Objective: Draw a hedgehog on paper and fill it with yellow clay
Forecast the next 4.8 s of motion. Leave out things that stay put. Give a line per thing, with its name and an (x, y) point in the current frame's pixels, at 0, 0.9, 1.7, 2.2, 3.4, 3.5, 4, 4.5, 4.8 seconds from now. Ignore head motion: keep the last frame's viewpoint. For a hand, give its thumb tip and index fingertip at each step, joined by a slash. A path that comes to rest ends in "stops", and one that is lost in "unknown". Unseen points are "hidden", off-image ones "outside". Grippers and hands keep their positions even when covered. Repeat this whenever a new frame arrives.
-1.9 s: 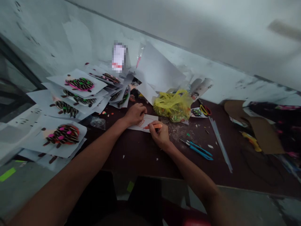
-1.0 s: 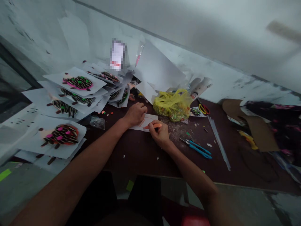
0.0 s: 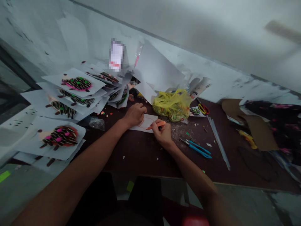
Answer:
left hand: (142, 113)/(145, 114) (144, 114)/(145, 115) (146, 115)/(145, 114) (146, 115)/(145, 114) (147, 116)/(145, 115) stops

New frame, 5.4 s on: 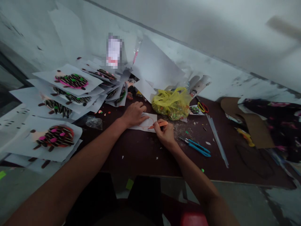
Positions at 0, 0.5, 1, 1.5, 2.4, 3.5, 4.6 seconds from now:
orange marker pen: (159, 124) (158, 125) (158, 126) (158, 125) (160, 124) (164, 122) (168, 120)
left hand: (148, 116)/(145, 114) (148, 116)/(144, 113) (148, 116)/(144, 114) (148, 116)/(144, 113) (147, 116)/(144, 113) (147, 116)/(145, 114) (143, 111)/(144, 112)
right hand: (155, 122)/(153, 128) (154, 122)/(153, 128) (154, 122)/(152, 129) (155, 122)/(153, 128) (157, 121)/(155, 126) (162, 119)/(159, 124) (164, 116)/(161, 115)

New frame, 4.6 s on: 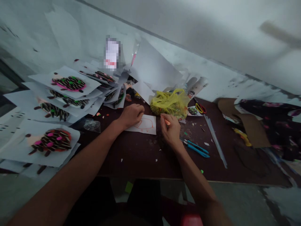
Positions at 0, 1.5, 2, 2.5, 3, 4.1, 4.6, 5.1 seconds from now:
orange marker pen: (166, 121) (162, 122) (159, 120) (153, 120) stops
right hand: (162, 118)/(159, 117) (161, 121)/(162, 123) (151, 118)/(152, 119) (149, 117)/(147, 122) (146, 117)/(144, 121) (149, 117)/(147, 122) stops

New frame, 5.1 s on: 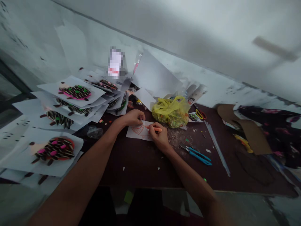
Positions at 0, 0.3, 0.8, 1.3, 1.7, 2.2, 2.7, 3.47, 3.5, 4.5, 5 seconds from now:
orange marker pen: (154, 128) (157, 127) (155, 128) (156, 128) (158, 127) (156, 128) (157, 128) (158, 128) stops
right hand: (150, 126)/(148, 130) (153, 124)/(152, 129) (151, 125)/(150, 129) (152, 125)/(151, 131) (155, 124)/(153, 130) (153, 125)/(152, 130) (153, 125)/(153, 131) (154, 125)/(153, 130) (154, 125)/(153, 130) (157, 125)/(156, 130) (156, 125)/(156, 130)

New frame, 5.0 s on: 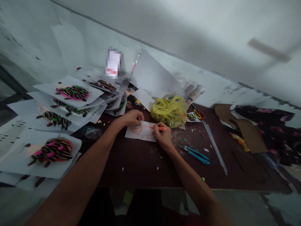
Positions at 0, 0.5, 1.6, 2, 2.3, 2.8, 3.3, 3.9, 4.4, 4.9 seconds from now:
right hand: (155, 125)/(155, 130) (157, 125)/(156, 129) (156, 126)/(156, 131) (150, 126)/(149, 132) (149, 126)/(148, 131) (149, 127)/(148, 132) (152, 126)/(151, 131) (150, 127)/(149, 132) (152, 126)/(151, 131) (152, 126)/(152, 132)

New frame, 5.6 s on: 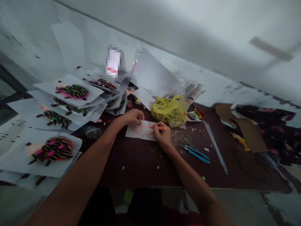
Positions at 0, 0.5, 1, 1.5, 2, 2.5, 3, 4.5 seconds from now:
right hand: (155, 125)/(154, 130) (154, 125)/(154, 131) (154, 126)/(154, 131) (155, 125)/(155, 130) (155, 126)/(155, 131) (157, 125)/(157, 130) (157, 125)/(157, 131) (149, 127)/(148, 132)

